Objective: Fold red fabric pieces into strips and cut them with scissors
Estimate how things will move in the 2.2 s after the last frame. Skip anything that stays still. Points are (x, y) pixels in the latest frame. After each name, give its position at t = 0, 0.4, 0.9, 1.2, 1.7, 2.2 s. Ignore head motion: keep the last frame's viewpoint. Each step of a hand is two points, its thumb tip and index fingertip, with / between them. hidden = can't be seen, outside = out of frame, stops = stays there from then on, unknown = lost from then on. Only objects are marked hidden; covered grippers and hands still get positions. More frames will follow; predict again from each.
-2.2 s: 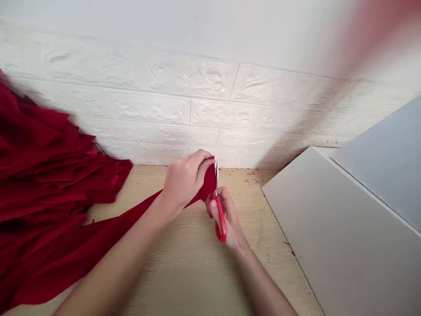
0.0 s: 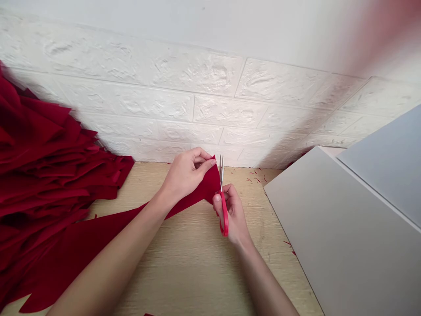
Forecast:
left hand: (216, 160)/(212, 165) (222, 167)/(218, 174) stops

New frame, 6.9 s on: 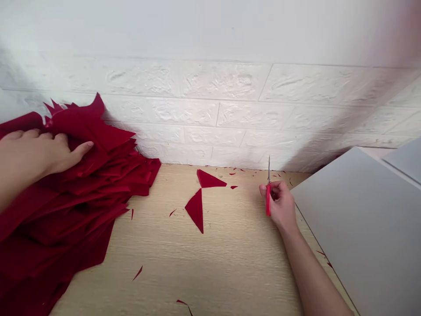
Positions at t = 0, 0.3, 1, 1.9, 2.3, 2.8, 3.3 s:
red-handled scissors: (268, 190) (268, 190) (272, 190) (247, 189) (206, 196) stops
triangular red fabric scraps: (201, 195) (201, 195) (232, 183) (231, 219) (231, 246) (226, 222) (225, 231)
right hand: (257, 185)/(269, 191) (261, 185)/(270, 191) (261, 184)/(269, 191) (242, 191)/(249, 188) (223, 200)/(220, 197) (234, 194)/(228, 199) (220, 206)/(206, 207)

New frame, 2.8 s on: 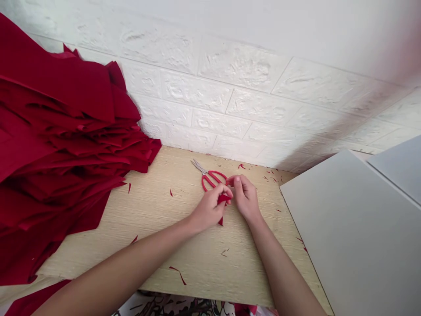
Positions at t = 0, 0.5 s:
left hand: (226, 201)/(230, 198) (239, 214)/(228, 194)
right hand: (235, 177)/(227, 183) (223, 184)/(207, 186)

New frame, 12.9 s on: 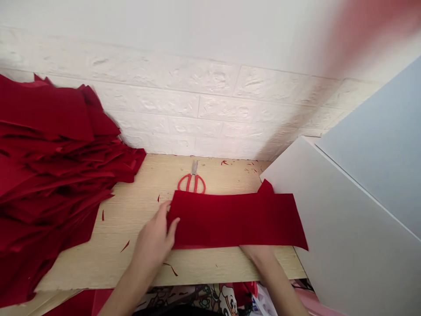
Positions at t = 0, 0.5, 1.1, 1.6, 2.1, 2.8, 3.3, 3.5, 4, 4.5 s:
long rectangular red fabric piece: (234, 219) (185, 215) (165, 210) (164, 209) (167, 213) (168, 216) (168, 216) (168, 216) (166, 217) (170, 216)
left hand: (171, 217)/(167, 205) (127, 213)/(120, 202) (106, 203)/(92, 193) (190, 272)/(202, 238) (182, 247)/(194, 231) (182, 244)/(191, 224) stops
right hand: (238, 221)/(236, 218) (239, 213)/(240, 206) (237, 207)/(240, 206) (230, 200)/(233, 209) (249, 230)/(252, 242) (251, 238)/(254, 248) (251, 237)/(253, 246) (251, 237)/(254, 246) (252, 236)/(255, 246) (253, 236)/(254, 238)

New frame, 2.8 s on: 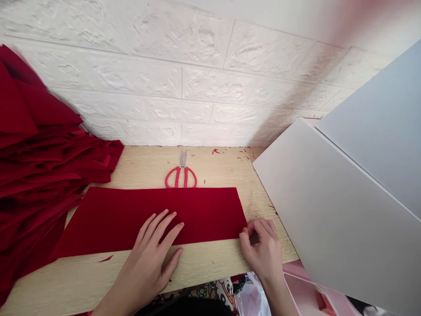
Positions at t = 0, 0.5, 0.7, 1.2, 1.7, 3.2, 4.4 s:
left hand: (174, 246)/(183, 224) (174, 245)/(182, 224) (174, 246)/(182, 225) (175, 247)/(183, 225) (175, 244)/(185, 225) (121, 213)/(102, 190) (121, 216)/(101, 191)
right hand: (248, 229)/(251, 240) (248, 229)/(251, 239) (248, 229)/(251, 239) (249, 228)/(252, 239) (249, 228)/(251, 230) (225, 202)/(233, 185) (226, 202)/(238, 185)

